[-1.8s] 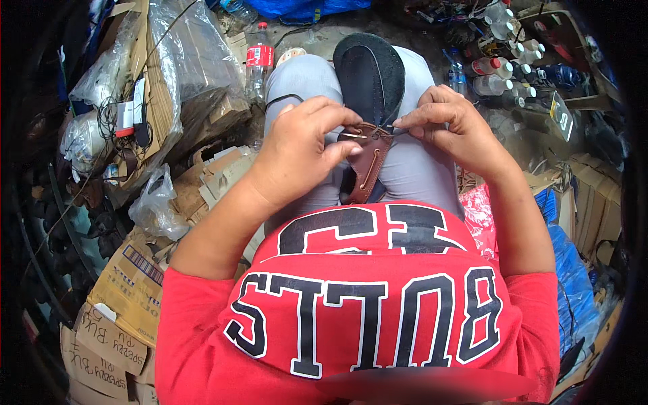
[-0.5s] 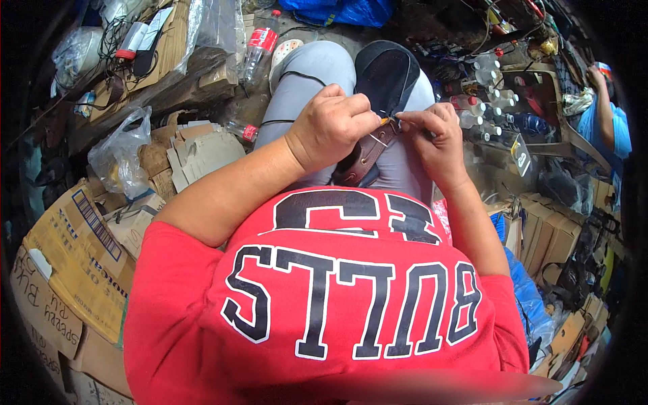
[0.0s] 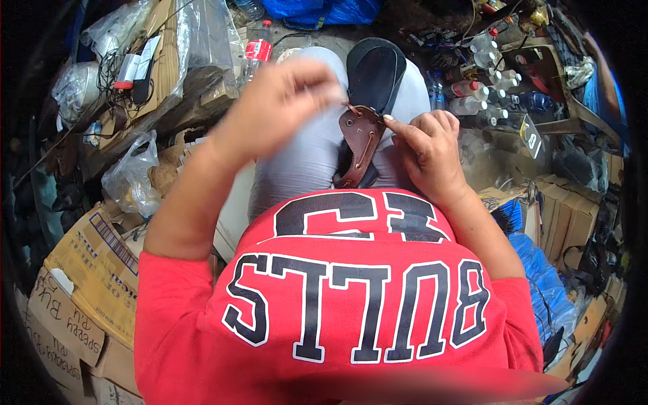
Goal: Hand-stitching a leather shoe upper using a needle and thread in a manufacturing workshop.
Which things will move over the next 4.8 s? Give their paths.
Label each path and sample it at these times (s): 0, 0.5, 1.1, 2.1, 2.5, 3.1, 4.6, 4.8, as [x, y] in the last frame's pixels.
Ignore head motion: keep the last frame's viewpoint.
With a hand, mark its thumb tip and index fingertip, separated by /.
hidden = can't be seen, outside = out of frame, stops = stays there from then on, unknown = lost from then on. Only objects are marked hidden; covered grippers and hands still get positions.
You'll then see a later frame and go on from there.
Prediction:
black thread: [371, 109] [346, 85] [369, 101] [361, 105] [386, 111] [390, 116] [412, 102] [406, 99]
steel sewing needle: [352, 117] [333, 96] hidden hidden hidden [349, 104] hidden hidden
left hand: [326, 98]/[327, 96] [307, 90]/[319, 85] [346, 103]/[364, 99] [345, 122]/[361, 116] [355, 106]/[370, 102] [357, 110]/[366, 105] [341, 100]/[353, 97] [340, 101]/[349, 95]
right hand: [403, 143]/[390, 121] [403, 146]/[389, 122] [424, 132]/[397, 121] [408, 144]/[396, 128] [407, 129]/[395, 114] [397, 127]/[394, 109] [448, 98]/[452, 94] [437, 96]/[438, 86]

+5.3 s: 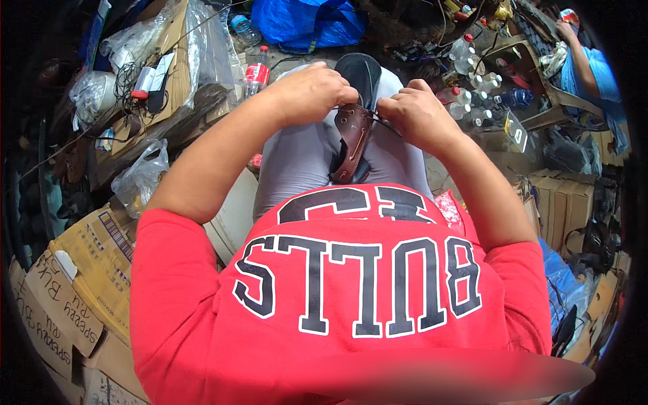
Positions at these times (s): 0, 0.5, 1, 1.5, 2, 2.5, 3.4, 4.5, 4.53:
black thread: [376, 116] [375, 102] [373, 108] [368, 112] [360, 106] [378, 111] [293, 160] stops
left hand: [327, 100]/[336, 102] [174, 55]/[184, 54] [232, 109]/[233, 105] [109, 95]/[106, 84] [295, 99]/[288, 93] [111, 104]/[113, 108] [362, 109]/[364, 102] [353, 105]/[370, 102] [353, 102]/[370, 100]
right hand: [397, 116]/[394, 115] [542, 102]/[538, 106] [516, 131]/[506, 138] [537, 193]/[541, 188] [404, 120]/[408, 118] [494, 136]/[495, 143] [398, 108]/[391, 103] [392, 113]/[382, 113] [390, 112]/[382, 112]

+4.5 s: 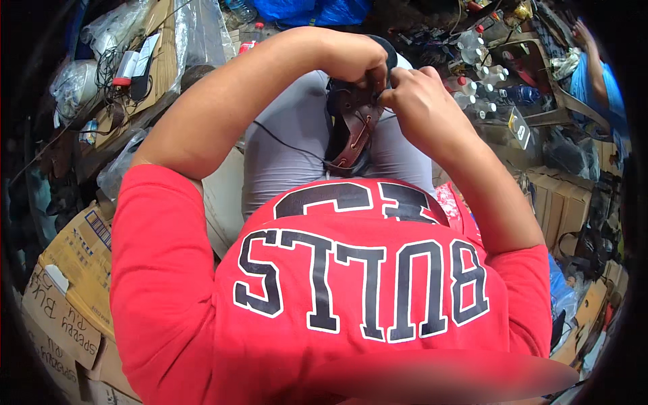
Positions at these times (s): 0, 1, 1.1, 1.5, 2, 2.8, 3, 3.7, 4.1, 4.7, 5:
black thread: [292, 146] [375, 106] [381, 99] [387, 102] [389, 109] [278, 103] [278, 103] [395, 114] [389, 114] [390, 116] [388, 110]
left hand: [357, 89]/[376, 87] [347, 92]/[342, 81] [347, 94]/[343, 86] [313, 98]/[305, 109] [247, 8]/[244, 32] [364, 143]/[357, 95] [374, 146]/[367, 107] [371, 86]/[375, 71] [373, 88]/[375, 72] [370, 86]/[385, 80] [375, 87]/[389, 83]
right hand: [400, 103]/[389, 103] [392, 116]/[397, 108] [406, 100]/[411, 94] [501, 71]/[475, 52] [421, 122]/[435, 131] [385, 84]/[402, 56] [376, 83]/[394, 69] [417, 99]/[424, 93] [424, 107]/[438, 118] [397, 101]/[394, 95] [398, 110]/[397, 102]

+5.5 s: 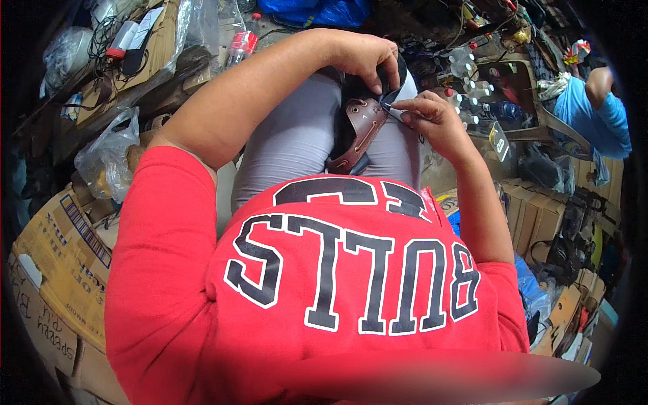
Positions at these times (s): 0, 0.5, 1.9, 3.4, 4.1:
black thread: [395, 115] [335, 79] [377, 88] [373, 91] [398, 106]
left hand: [375, 94]/[393, 90] [329, 76]/[344, 55] [345, 94]/[356, 89] [337, 88]/[335, 82] [354, 90]/[354, 85]
right hand: [402, 118]/[397, 107] [393, 110]/[388, 100] [409, 116]/[382, 101] [393, 105]/[396, 103] [419, 94]/[422, 89]

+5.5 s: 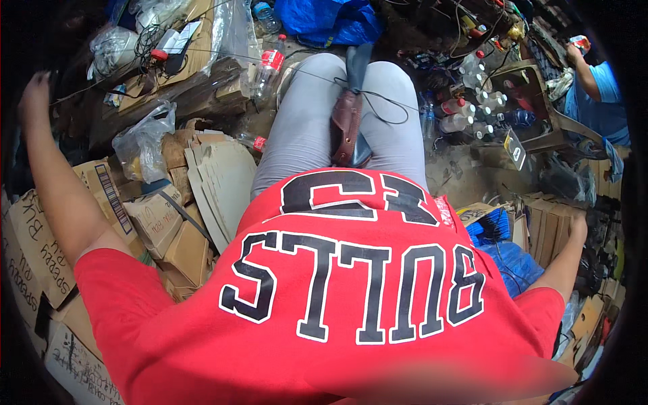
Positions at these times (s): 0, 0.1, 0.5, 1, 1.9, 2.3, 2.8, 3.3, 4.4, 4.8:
brown and black leather shoe upper: [350, 103] [350, 103] [350, 103] [350, 103] [363, 105] stops
black thread: [377, 98] [379, 98] [381, 102] [393, 101] [390, 98] [386, 102] [382, 94] [379, 92] [396, 107] [337, 77]
right hand: [569, 198]/[575, 188] [559, 205]/[564, 194] [407, 115]/[412, 104] [493, 127]/[491, 132] [403, 99]/[397, 91] [396, 108]/[391, 99] [395, 109]/[392, 109] [391, 102]/[392, 97] [453, 92]/[450, 114] [453, 129]/[453, 117]

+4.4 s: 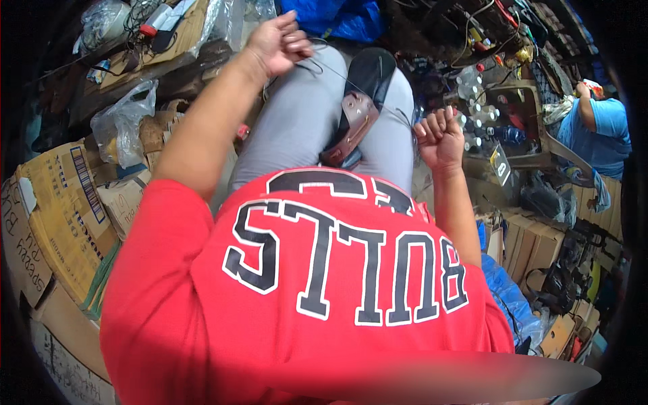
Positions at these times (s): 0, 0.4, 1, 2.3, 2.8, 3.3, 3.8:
black thread: [390, 112] [332, 73] [304, 59] [387, 114] [387, 112] [384, 98] [359, 89]
left hand: [292, 12]/[281, 34] [294, 21]/[300, 23] [381, 96]/[389, 66] [375, 89]/[387, 85] [377, 90]/[386, 87] [375, 93]/[388, 85] [332, 82]/[342, 79]
right hand: [451, 104]/[444, 126] [444, 140]/[445, 127] [391, 119]/[399, 119] [398, 112]/[392, 103] [395, 112]/[389, 102] [389, 108]/[385, 98] [390, 122]/[380, 102]

